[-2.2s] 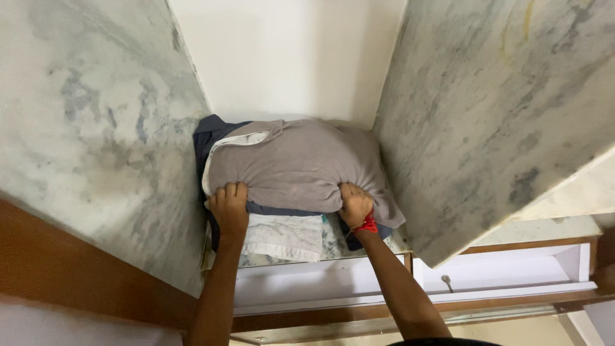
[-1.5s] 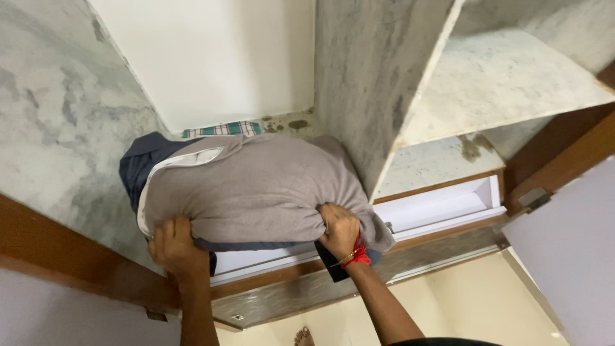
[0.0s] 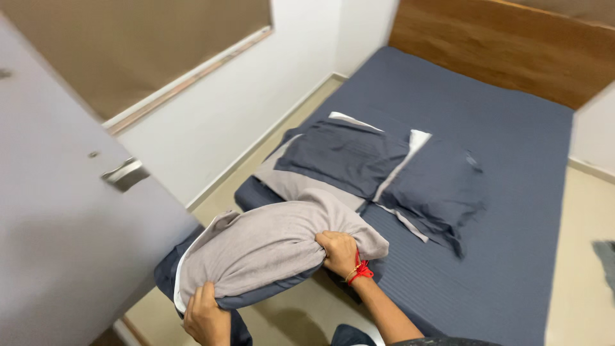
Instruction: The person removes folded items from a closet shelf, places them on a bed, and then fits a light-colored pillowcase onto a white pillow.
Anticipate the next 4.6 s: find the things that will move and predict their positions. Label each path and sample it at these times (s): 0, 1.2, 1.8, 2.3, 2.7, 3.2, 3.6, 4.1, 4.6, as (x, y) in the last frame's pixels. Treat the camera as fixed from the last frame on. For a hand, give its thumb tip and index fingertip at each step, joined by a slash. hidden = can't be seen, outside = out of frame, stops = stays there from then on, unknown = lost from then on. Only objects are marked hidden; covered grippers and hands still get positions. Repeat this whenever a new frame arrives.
pillow bundle with taupe cover on top: (264, 248) (440, 144) (446, 158) (446, 158) hidden hidden hidden hidden hidden
wooden wardrobe door with lock and key: (67, 211) (67, 211) (67, 211) (67, 211) (67, 211) (67, 211) (67, 211) (67, 211) outside
left hand: (216, 293)/(211, 284) (393, 156)/(392, 139) (451, 184)/(445, 180) (592, 312)/(588, 324) outside outside outside outside outside
right hand: (323, 251)/(324, 245) (457, 185)/(470, 173) (501, 212)/(526, 212) outside outside outside outside outside (134, 305)/(135, 268)

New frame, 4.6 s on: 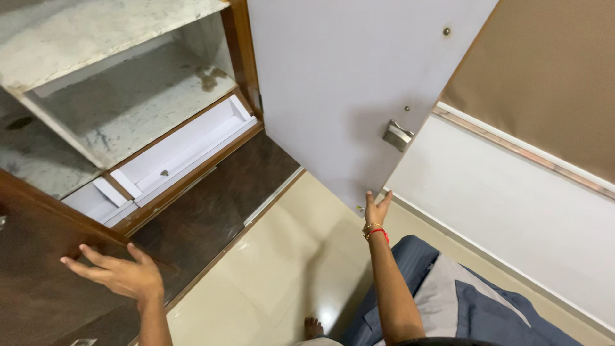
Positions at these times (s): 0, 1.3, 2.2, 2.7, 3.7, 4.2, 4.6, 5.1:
wooden wardrobe door with handle: (53, 264) outside outside outside outside hidden hidden hidden
wooden wardrobe door with lock and key: (356, 86) (253, 97) (137, 83) (126, 88) (133, 109) (133, 109) hidden hidden
left hand: (131, 246)/(78, 249) (135, 240)/(96, 220) (82, 231)/(33, 222) (85, 228)/(42, 231) (203, 282)/(197, 251) (283, 294)/(294, 261) (340, 345)/(359, 314) outside
right hand: (368, 188)/(392, 185) (243, 226)/(258, 215) (108, 241)/(131, 200) (89, 236)/(96, 200) (208, 250)/(217, 223) (313, 313)/(339, 305) outside outside

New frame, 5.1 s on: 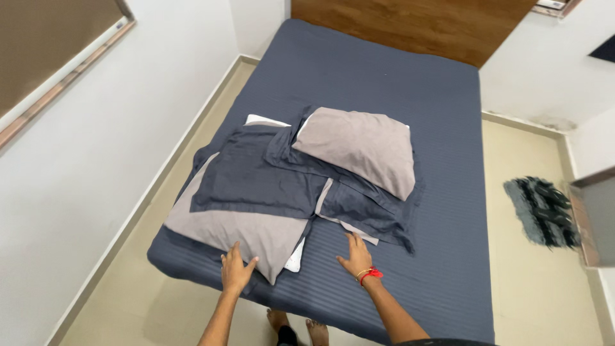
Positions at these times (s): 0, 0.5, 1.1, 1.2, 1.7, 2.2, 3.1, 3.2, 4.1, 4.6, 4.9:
pillow bundle with taupe cover on top: (354, 149) (354, 149) (354, 149) (354, 149) (349, 107) (343, 105) (408, 86) stops
pillow bundle with navy cover on top: (252, 175) (252, 175) (252, 175) (252, 175) (252, 175) (252, 175) (252, 175) (252, 175) (254, 126) (229, 70) (231, 86)
white dotted pillow: hidden hidden hidden hidden hidden hidden (324, 67) (324, 67) (324, 67) (324, 67) (332, 107)
navy pillowcase with logo: (365, 211) (365, 211) (365, 211) (365, 211) (365, 211) (365, 211) (365, 211) (365, 211) (365, 211) (365, 211) (361, 157)
light taupe pillowcase: (324, 196) (324, 196) (324, 196) (324, 196) (324, 196) (324, 196) (324, 196) (324, 196) (324, 196) (324, 196) (320, 150)
left hand: (260, 257)/(237, 239) (275, 206)/(258, 192) (281, 190)/(264, 174) (284, 186)/(266, 171) (316, 151)/(297, 137) (314, 145)/(299, 132) (257, 139)/(239, 146) (261, 134)/(245, 141) (258, 97)/(250, 97) (287, 127)/(269, 113) (338, 168)/(313, 156)
right hand: (337, 254)/(348, 228) (347, 234)/(366, 213) (349, 195)/(364, 165) (349, 186)/(362, 153) (344, 132)/(347, 103) (359, 98)/(363, 90) (300, 124)/(306, 97) (293, 117)/(301, 90) (288, 104)/(294, 102) (324, 129)/(337, 120) (383, 170)/(402, 179)

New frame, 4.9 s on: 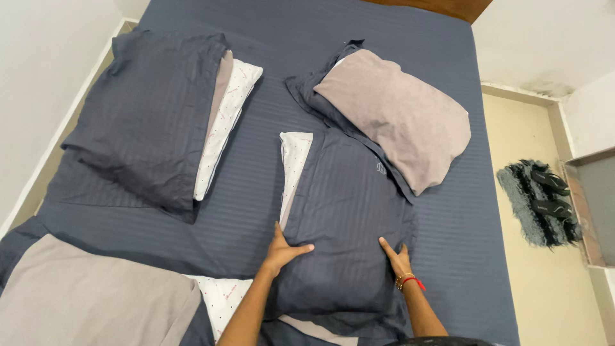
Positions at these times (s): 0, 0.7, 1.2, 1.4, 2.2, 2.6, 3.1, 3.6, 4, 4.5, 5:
white dotted pillow: (296, 159) (231, 116) (239, 111) (239, 111) (239, 111) (239, 111) (239, 111) (239, 111) (239, 111) (239, 111) (230, 104)
navy pillowcase with logo: (346, 221) (293, 168) (298, 154) stops
light taupe pillowcase: (285, 211) (283, 270) (224, 218) (224, 218) (224, 218) (224, 218) (224, 218) (224, 218) (224, 218) (224, 218) (224, 227)
left hand: (312, 248)/(274, 224) (269, 194)/(237, 149) (285, 189)/(262, 143) (284, 189)/(262, 147) (283, 183)/(262, 144) (284, 184)/(262, 146) (286, 186)/(266, 149) (285, 183)/(265, 150) (282, 187)/(265, 151) (282, 188)/(268, 146) (275, 184)/(228, 172)
right hand: (379, 237)/(404, 242) (305, 166)/(340, 132) (285, 167)/(304, 124) (283, 166)/(302, 127) (282, 162)/(302, 125) (284, 165)/(303, 129) (286, 168)/(305, 133) (282, 164)/(301, 130) (281, 170)/(302, 135) unknown

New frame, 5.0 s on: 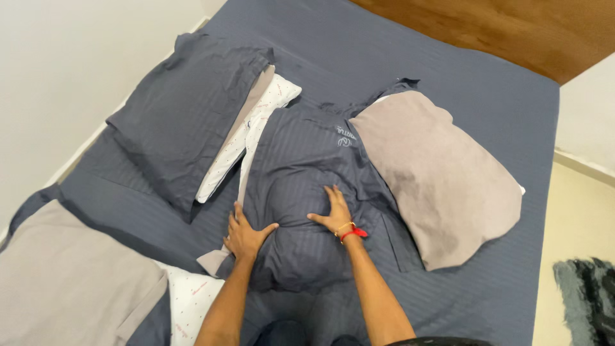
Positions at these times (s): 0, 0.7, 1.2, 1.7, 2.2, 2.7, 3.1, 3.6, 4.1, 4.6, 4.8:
white dotted pillow: (253, 139) (229, 224) outside stops
navy pillowcase with logo: (307, 197) (303, 255) (336, 249) (385, 262) (400, 263) (408, 329) stops
light taupe pillowcase: (215, 259) (235, 238) (249, 258) (286, 248) (285, 248) (264, 248) (263, 262) (250, 272) (213, 241) (203, 250) (212, 251)
left hand: (277, 227)/(234, 204) (239, 269)/(221, 267) (214, 263)/(210, 259) (226, 282)/(219, 261) (195, 263)/(188, 250) (188, 250)/(159, 231) (233, 303)/(236, 287) (178, 251)/(195, 234) (244, 308)/(241, 282) (230, 288)/(231, 285) (231, 281)/(230, 279)
right hand: (307, 216)/(330, 183) (354, 274)/(362, 274) (422, 269)/(423, 270) (346, 296)/(360, 280) (395, 292)/(417, 284) (282, 305)/(291, 286) (295, 305)/(298, 279) (285, 300)/(295, 288) (287, 309)/(297, 277) (271, 274)/(280, 250) (273, 269)/(274, 261)

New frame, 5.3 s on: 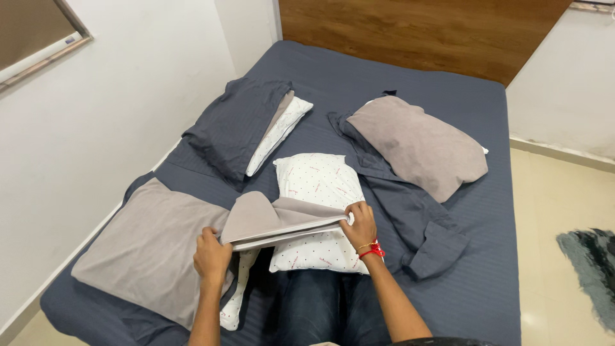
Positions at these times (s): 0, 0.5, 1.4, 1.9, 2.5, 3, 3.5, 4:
white dotted pillow: (320, 195) (320, 195) (322, 254) (347, 271) stops
light taupe pillowcase: (279, 221) (278, 217) (311, 204) (314, 227) (333, 148) (330, 203) (335, 211) (339, 195)
left hand: (224, 244)/(215, 233) (233, 204)/(228, 197) (275, 238)/(274, 235) (264, 257)/(262, 252) (279, 123)/(272, 108) (280, 245)/(279, 239) (289, 257)/(279, 247) (302, 228)/(294, 218)
right hand: (345, 219)/(348, 213) (333, 236)/(337, 234) (360, 233)/(364, 229) (378, 266)/(384, 272) (405, 146)/(408, 135) (371, 245)/(377, 236) (403, 256)/(410, 241) (311, 222)/(313, 219)

